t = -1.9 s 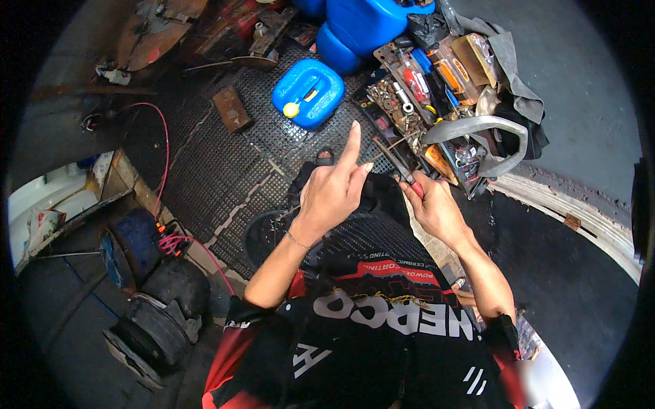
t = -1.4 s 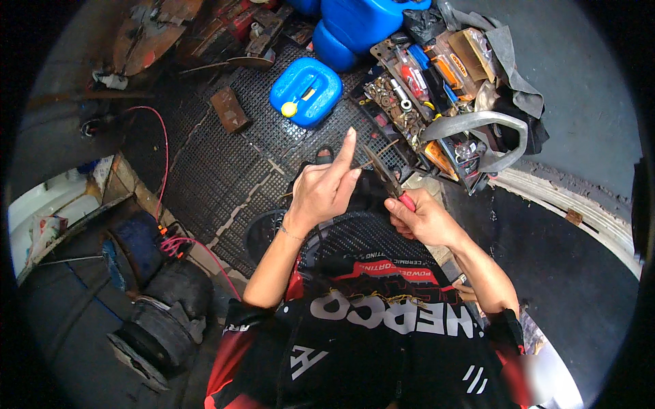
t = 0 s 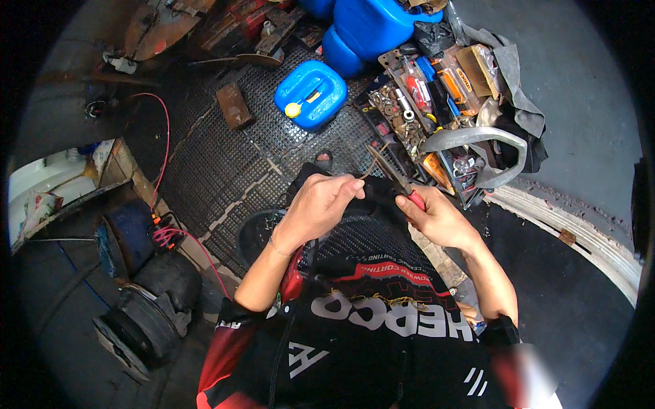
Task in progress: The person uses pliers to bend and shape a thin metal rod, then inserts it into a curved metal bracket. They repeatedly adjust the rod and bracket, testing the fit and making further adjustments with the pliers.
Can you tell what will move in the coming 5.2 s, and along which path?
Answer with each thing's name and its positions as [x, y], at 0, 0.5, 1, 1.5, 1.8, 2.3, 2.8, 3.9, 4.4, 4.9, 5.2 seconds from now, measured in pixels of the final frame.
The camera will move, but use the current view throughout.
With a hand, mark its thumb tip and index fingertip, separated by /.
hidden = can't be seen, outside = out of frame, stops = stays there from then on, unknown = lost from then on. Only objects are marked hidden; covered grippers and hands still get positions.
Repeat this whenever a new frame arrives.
red-handled long-nose pliers: [402, 185] [408, 168] [407, 112] [414, 117] [401, 124] [389, 141] [389, 146] [399, 191] [398, 218] [456, 160] [465, 165]
thin metal rod: [336, 202] [365, 183] [345, 137] [319, 128] [321, 147] [295, 166] [313, 162] [293, 148] [303, 158] [336, 179] [348, 184]
left hand: [358, 180]/[358, 194] [369, 168]/[367, 207] [363, 113]/[363, 151] [334, 113]/[316, 114] [341, 126]/[320, 136] [338, 137]/[321, 147] [338, 131]/[321, 144] [349, 159]/[345, 133] [354, 173]/[349, 143] [352, 134]/[375, 179] [383, 164]/[383, 193]
right hand: [396, 201]/[410, 214] [409, 181]/[417, 182] [409, 131]/[416, 124] [427, 137]/[437, 132] [418, 146]/[425, 135] [417, 159]/[416, 151] [397, 160]/[407, 159] [394, 214]/[405, 211] [394, 240]/[404, 234] [472, 168]/[470, 138] [454, 181]/[445, 167]

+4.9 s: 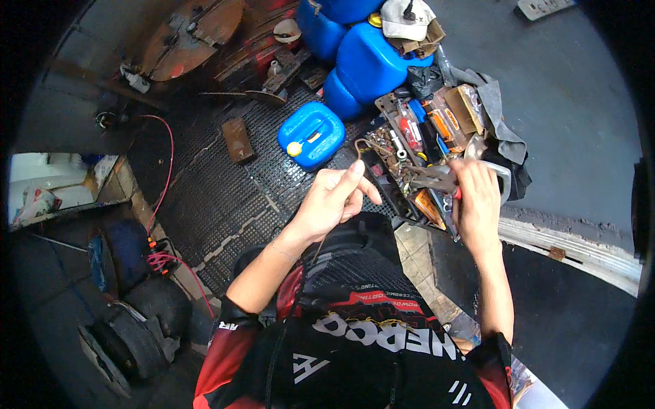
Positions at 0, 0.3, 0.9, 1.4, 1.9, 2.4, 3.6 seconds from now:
red-handled long-nose pliers: [442, 184] [450, 188] [418, 215] [416, 215] [420, 215] [420, 217] [449, 199]
thin metal rod: [342, 200] [352, 204] [342, 208] [344, 206] [343, 202] [352, 200] [362, 209]
left hand: [357, 162]/[374, 202] [382, 186]/[381, 213] [378, 191]/[368, 192] [380, 195]/[373, 183] [385, 194]/[381, 182] [388, 195]/[384, 183] [383, 174]/[389, 216]
right hand: [456, 190]/[452, 164] [441, 202]/[433, 192] [418, 236]/[423, 241] [413, 231]/[415, 238] [415, 229]/[412, 239] [412, 232]/[414, 253] [459, 209]/[460, 182]

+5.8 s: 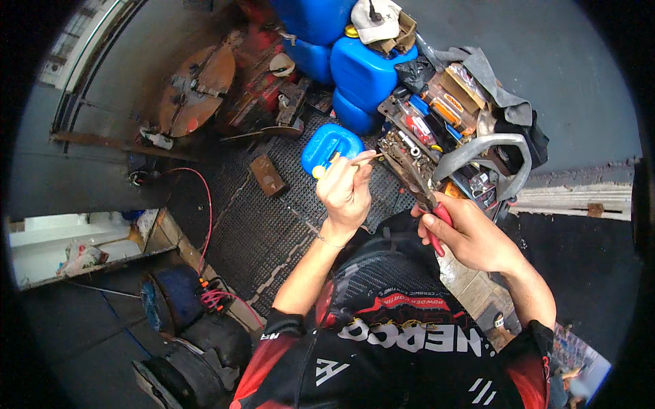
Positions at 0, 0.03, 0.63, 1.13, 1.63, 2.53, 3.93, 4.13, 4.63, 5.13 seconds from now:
red-handled long-nose pliers: [424, 198] [426, 200] [422, 214] [425, 220] [422, 212] [427, 233] [398, 197] [395, 199] [392, 189] [381, 145]
thin metal rod: [353, 167] [355, 168] [374, 188] [376, 157] [360, 143] [403, 136] [314, 114] [315, 101] [317, 99] [316, 61]
left hand: [367, 159]/[369, 154] [367, 161]/[369, 156] [397, 185]/[388, 152] [362, 137]/[403, 137] [349, 130]/[390, 121] [401, 138]/[443, 164] [304, 109]/[357, 110] [308, 107]/[358, 114] [312, 98]/[352, 125] [313, 58]/[345, 85]
right hand: [425, 218]/[422, 221] [425, 219]/[423, 223] [422, 234]/[426, 232] [433, 225]/[427, 209] [428, 217]/[417, 198] [427, 232]/[427, 225] [404, 191]/[383, 169] [392, 192]/[385, 181] [398, 187]/[374, 171] [382, 149]/[361, 146]

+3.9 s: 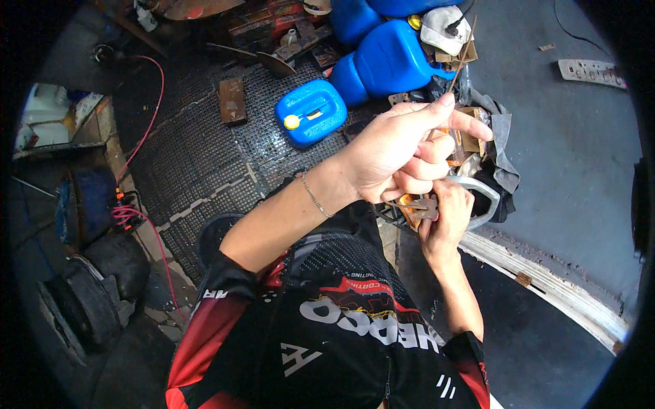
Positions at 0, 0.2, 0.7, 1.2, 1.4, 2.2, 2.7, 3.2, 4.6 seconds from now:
red-handled long-nose pliers: [427, 209] [423, 209] [423, 199] [434, 154] [440, 139] [273, 32] [270, 53] [278, 67] [307, 46]
thin metal rod: [444, 105] [455, 96] [461, 98] [473, 63] [479, 44] outside outside outside outside
left hand: [444, 95]/[483, 137] [449, 97]/[484, 142] [469, 100]/[476, 148] [486, 66]/[479, 104] [492, 45]/[487, 82] outside outside outside outside
right hand: [430, 205]/[431, 179] [419, 200]/[426, 190] [425, 197]/[417, 174] [430, 157]/[415, 143] [437, 143]/[423, 133] [271, 37]/[286, 36] [262, 51]/[259, 43] [276, 65]/[279, 58] [294, 49]/[283, 58]

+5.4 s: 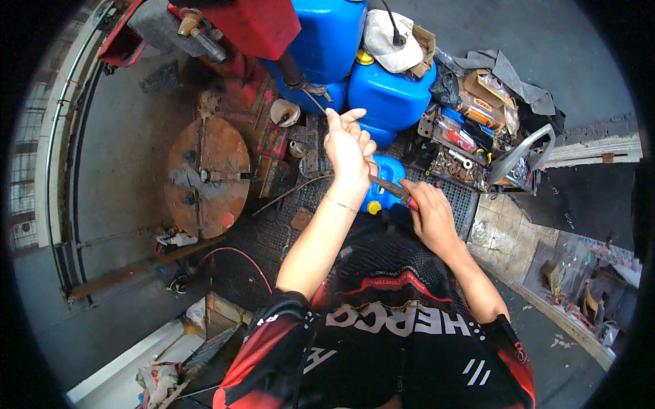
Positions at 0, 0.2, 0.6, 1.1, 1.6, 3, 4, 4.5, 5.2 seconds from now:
red-handled long-nose pliers: [401, 193] [415, 190] [460, 203] [469, 204] [472, 203] [475, 209] [419, 189] [269, 213] [432, 156]
thin metal rod: [336, 125] [356, 124] [396, 177] [411, 186] [403, 191] [422, 217] [375, 191] [379, 167] [385, 165]
left hand: [326, 109]/[359, 113] [350, 107]/[383, 114] [421, 183]/[429, 159] [443, 188]/[444, 180] [442, 196]/[438, 192] [452, 201]/[449, 200] [384, 181]/[384, 183] [375, 158]/[377, 153] [390, 154]/[392, 158]
right hand: [413, 204]/[405, 183] [421, 201]/[417, 186] [461, 215]/[465, 215] [469, 220]/[461, 220] [470, 221]/[464, 221] [450, 218]/[465, 228] [434, 201]/[431, 192] [337, 219]/[326, 205] [454, 175]/[455, 167]

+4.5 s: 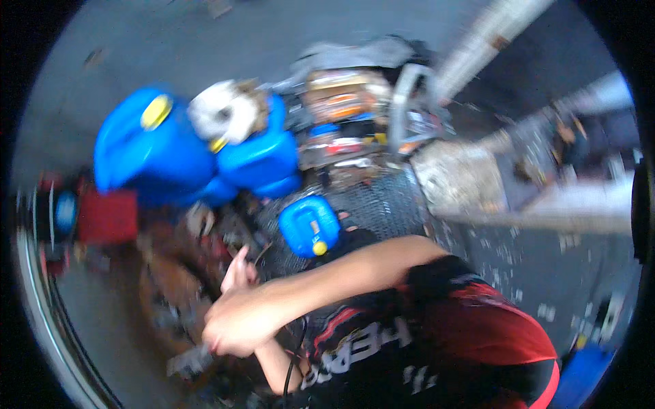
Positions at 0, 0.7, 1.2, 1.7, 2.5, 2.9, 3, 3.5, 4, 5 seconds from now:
red-handled long-nose pliers: [194, 360] [270, 231] [269, 244] [265, 259] [276, 268] [303, 228] [316, 221] [417, 190] [468, 173] [486, 161]
thin metal rod: [251, 262] [241, 270] [234, 278] [233, 273] [221, 281] [271, 303] [291, 303] [396, 215] [441, 170] [471, 142]
left hand: [240, 260]/[244, 250] [236, 261]/[241, 261] [232, 269]/[236, 272] [231, 267]/[231, 271] [220, 275]/[224, 279] [259, 257]/[266, 263] [289, 255]/[295, 263] [396, 213]/[396, 222] [443, 163]/[444, 171] [475, 143]/[471, 149]
right hand: [239, 333]/[228, 326] [298, 232]/[292, 226] [285, 247]/[287, 238] [270, 276]/[291, 273] [280, 282]/[296, 283] [293, 245]/[299, 256] [300, 236]/[305, 250] [402, 191]/[401, 207] [470, 175]/[470, 173] [486, 165]/[492, 172]

